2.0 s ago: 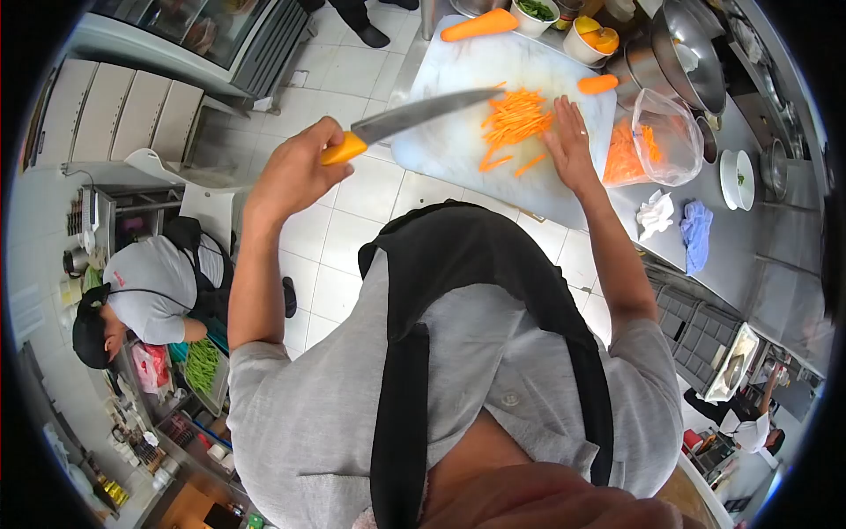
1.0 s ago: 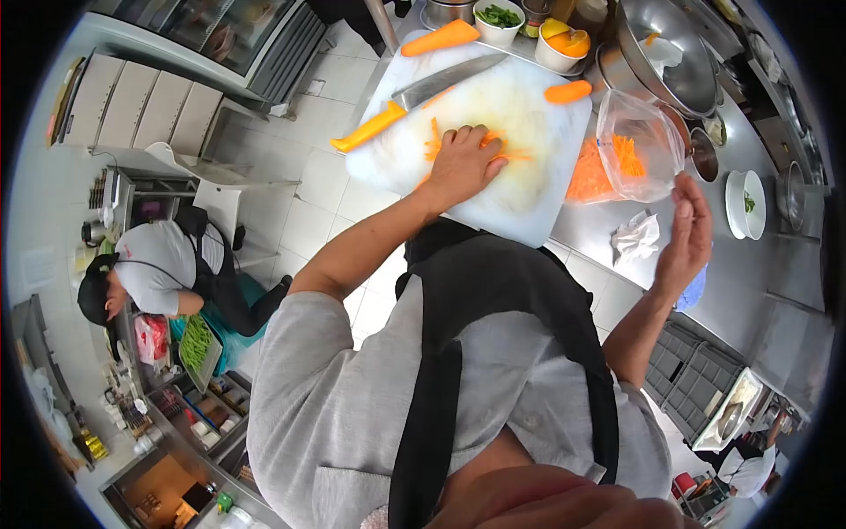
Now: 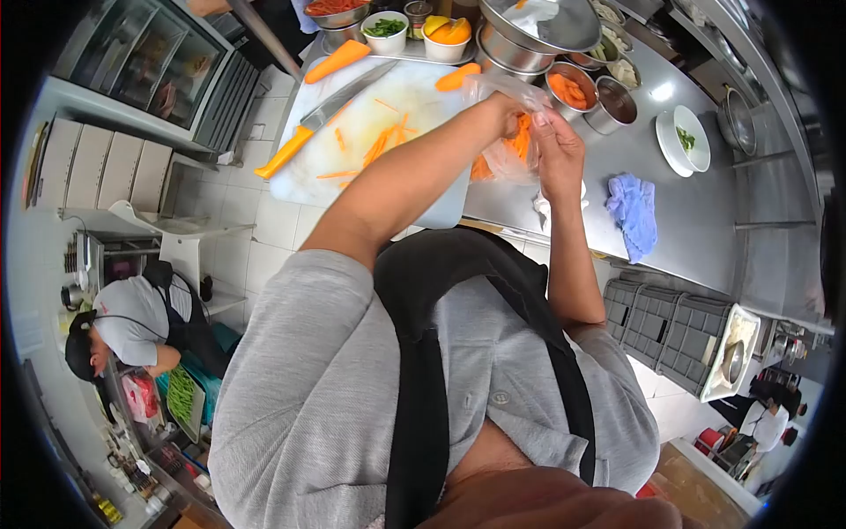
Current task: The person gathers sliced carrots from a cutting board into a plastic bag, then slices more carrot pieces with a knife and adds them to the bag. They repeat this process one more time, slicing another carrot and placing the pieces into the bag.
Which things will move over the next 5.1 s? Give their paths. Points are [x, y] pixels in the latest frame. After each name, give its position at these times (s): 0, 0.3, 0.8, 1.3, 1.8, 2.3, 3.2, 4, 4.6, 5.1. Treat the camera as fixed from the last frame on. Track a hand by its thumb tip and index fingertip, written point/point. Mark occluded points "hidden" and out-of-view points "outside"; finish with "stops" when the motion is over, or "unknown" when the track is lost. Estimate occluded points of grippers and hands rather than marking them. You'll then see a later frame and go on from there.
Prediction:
clear plastic bag of carrot sticks: [509, 136] [542, 147] [536, 134] stops
bunch of carrot sticks: [521, 130] [540, 139] [540, 139] [540, 139] [540, 139] [540, 139] hidden hidden hidden hidden
bunch of carrot sticks: [378, 147] [378, 147] [378, 147] [389, 146] [392, 152] [405, 146] [515, 114] hidden hidden hidden
left hand: [548, 99]/[551, 102] [557, 125]/[540, 120] [351, 165]/[329, 151] [378, 122]/[352, 105] [403, 143]/[406, 132] [423, 159]/[397, 117] [552, 112]/[544, 111] [350, 168]/[337, 143] [440, 168]/[443, 151] [397, 261]/[403, 256]
right hand: [537, 109]/[528, 102] [608, 137]/[595, 122] [640, 210]/[637, 174] [447, 250]/[440, 237] [441, 253]/[435, 246] [416, 243]/[412, 238] [451, 248]/[446, 244] [427, 249]/[420, 246] [420, 225]/[403, 227] [395, 228]/[373, 238]

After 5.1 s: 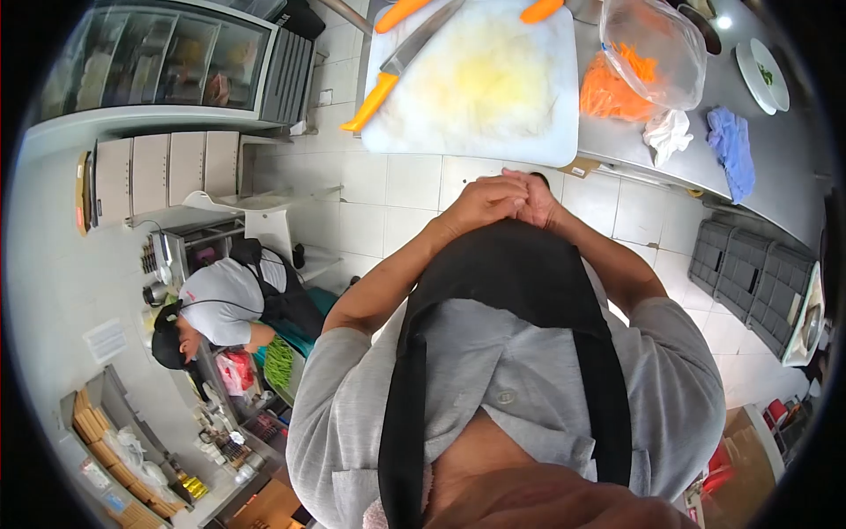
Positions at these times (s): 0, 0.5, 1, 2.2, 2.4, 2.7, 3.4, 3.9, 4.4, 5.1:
chef's knife with yellow handle: [398, 62] [398, 62] [399, 63] [445, 83] [434, 96] [424, 109] [447, 116] [431, 114] [487, 95] [458, 104]
short peeled carrot piece: [541, 9] [541, 9] [537, 14] [489, 87] [487, 92] [482, 91] [481, 91] [480, 89] [480, 86] [474, 80]
left hand: [516, 203]/[521, 197] [435, 202]/[442, 197] [385, 102]/[375, 84] [405, 107]/[406, 95] [392, 118]/[392, 108] [365, 146]/[385, 109] [402, 146]/[422, 108] [381, 142]/[402, 105] [437, 120]/[454, 90] [406, 132]/[427, 99]
right hand: [504, 169]/[482, 181] [659, 16]/[655, 25] [540, 15]/[527, 1] [499, 78]/[502, 70] [498, 84]/[498, 75] stops

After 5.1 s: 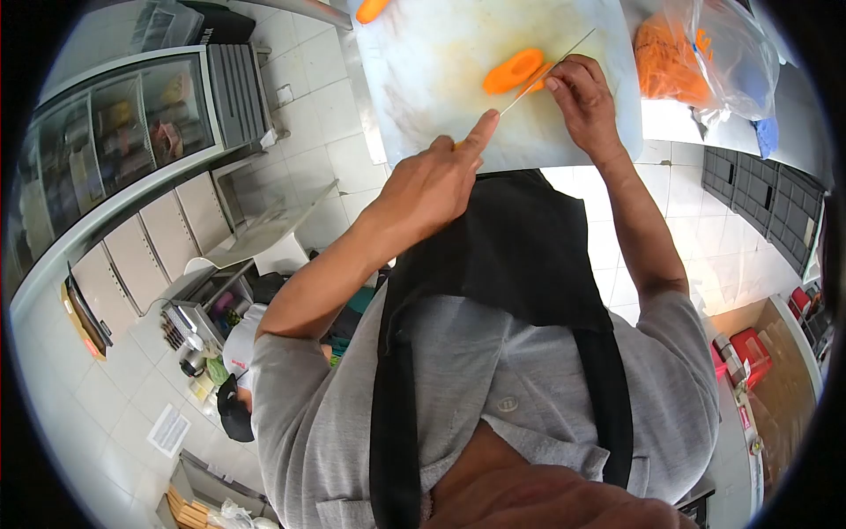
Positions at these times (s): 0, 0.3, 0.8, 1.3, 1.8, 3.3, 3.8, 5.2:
chef's knife with yellow handle: [509, 106] [530, 75] [507, 103] [534, 74] [530, 85] [538, 76] [440, 69] [431, 73]
short peeled carrot piece: [524, 73] [524, 69] [522, 72] [525, 70] [518, 74] [519, 68] [510, 80] [503, 82]
left hand: [471, 168]/[486, 118] [500, 118]/[513, 74] [464, 162]/[484, 110] [499, 126]/[516, 80] [494, 137]/[512, 92] [512, 116]/[523, 74] [436, 105]/[428, 63] [433, 104]/[423, 64]
right hand: [551, 81]/[553, 70] [554, 77]/[555, 69] [554, 80]/[555, 72] [555, 80]/[556, 70] [555, 79]/[557, 71] [555, 83]/[553, 76] [533, 97]/[545, 61] [498, 82]/[504, 53]

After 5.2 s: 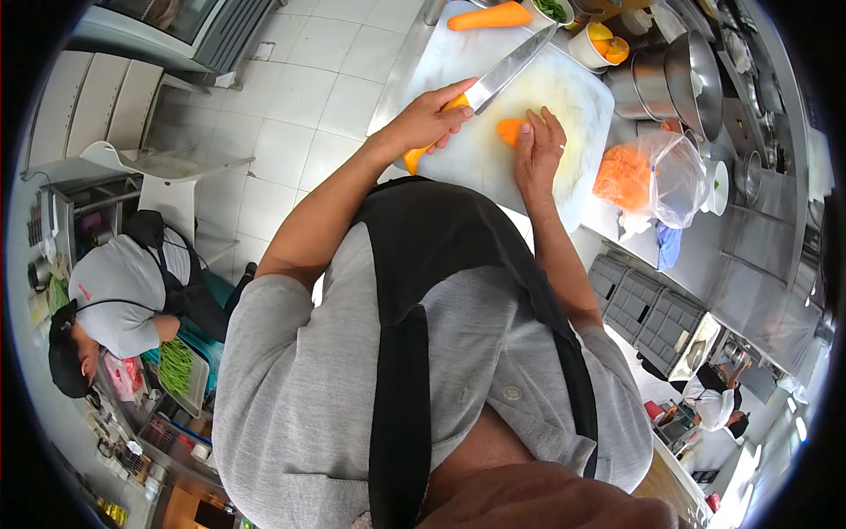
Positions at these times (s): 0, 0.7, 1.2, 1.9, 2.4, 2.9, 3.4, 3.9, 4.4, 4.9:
chef's knife with yellow handle: [481, 93] [482, 91] [487, 97] [521, 124] [531, 117] [527, 123] [538, 119] [536, 125] [540, 121] [539, 129]
short peeled carrot piece: [514, 131] [524, 131] [520, 131] [524, 138] [525, 136] [524, 137] [528, 140] stops
left hand: [469, 113]/[476, 83] [469, 114]/[473, 85] [473, 120]/[476, 91] [484, 151]/[505, 124] [498, 140]/[519, 113] [489, 152]/[508, 125] [505, 143]/[524, 113] [497, 155]/[518, 125] [514, 146]/[532, 116] [502, 161]/[523, 130]
right hand: [512, 129]/[528, 113] [515, 132]/[542, 109] [518, 142]/[530, 116] [538, 136]/[538, 127] [539, 135]/[540, 126] [539, 137]/[538, 125] [539, 136]/[544, 127] [539, 137]/[543, 128] [543, 135]/[545, 127] [544, 140]/[545, 134]

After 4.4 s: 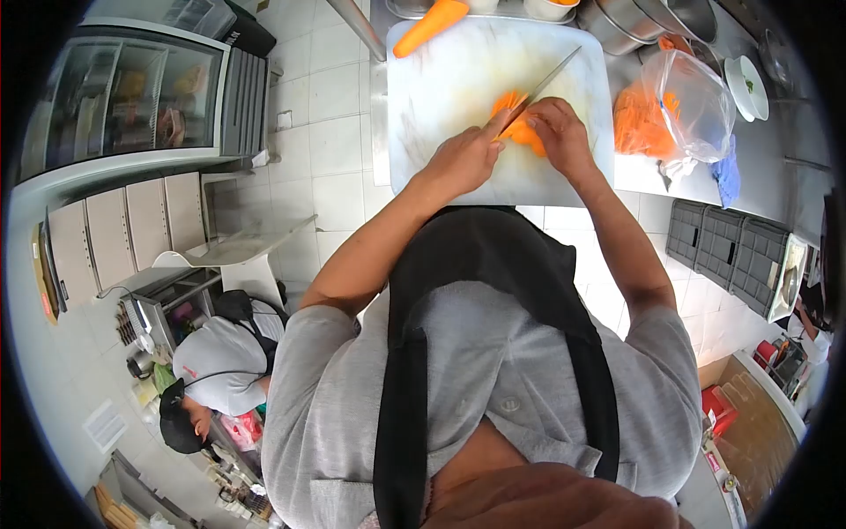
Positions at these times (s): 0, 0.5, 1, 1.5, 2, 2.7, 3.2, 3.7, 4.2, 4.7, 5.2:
chef's knife with yellow handle: [517, 108] [513, 121] [528, 109] [528, 110] [528, 115] [524, 120] [527, 107] [535, 102] [535, 106] [542, 102] [542, 103]
left hand: [501, 146]/[508, 107] [488, 170]/[499, 128] [504, 146]/[514, 108] [505, 144]/[513, 109] [499, 157]/[512, 119] [502, 161]/[510, 124] [502, 146]/[511, 111] [515, 137]/[521, 104] [513, 139]/[520, 106] [520, 135]/[527, 101] [524, 136]/[530, 101]

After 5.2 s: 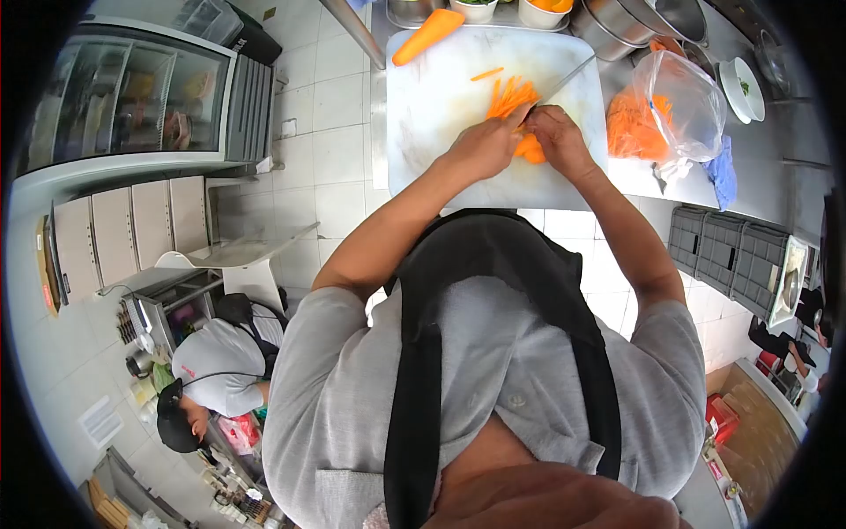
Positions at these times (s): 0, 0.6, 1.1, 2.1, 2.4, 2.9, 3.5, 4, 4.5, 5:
chef's knife with yellow handle: [534, 107] [509, 119] [520, 119] [535, 131] [538, 127] [538, 131] [539, 139] [543, 136] [554, 133] [557, 127]
left hand: [517, 140]/[522, 106] [497, 147]/[499, 113] [495, 157]/[505, 122] [507, 164]/[519, 130] [513, 161]/[522, 128] [508, 177]/[517, 143] [513, 182]/[523, 144] [516, 179]/[526, 144] [532, 169]/[543, 130] [534, 169]/[539, 132]
right hand: [535, 128]/[528, 121] [539, 158]/[531, 135] [540, 148]/[536, 133] [542, 148]/[537, 135] [543, 149]/[538, 136] [541, 149]/[540, 137] [546, 151]/[543, 144] stops

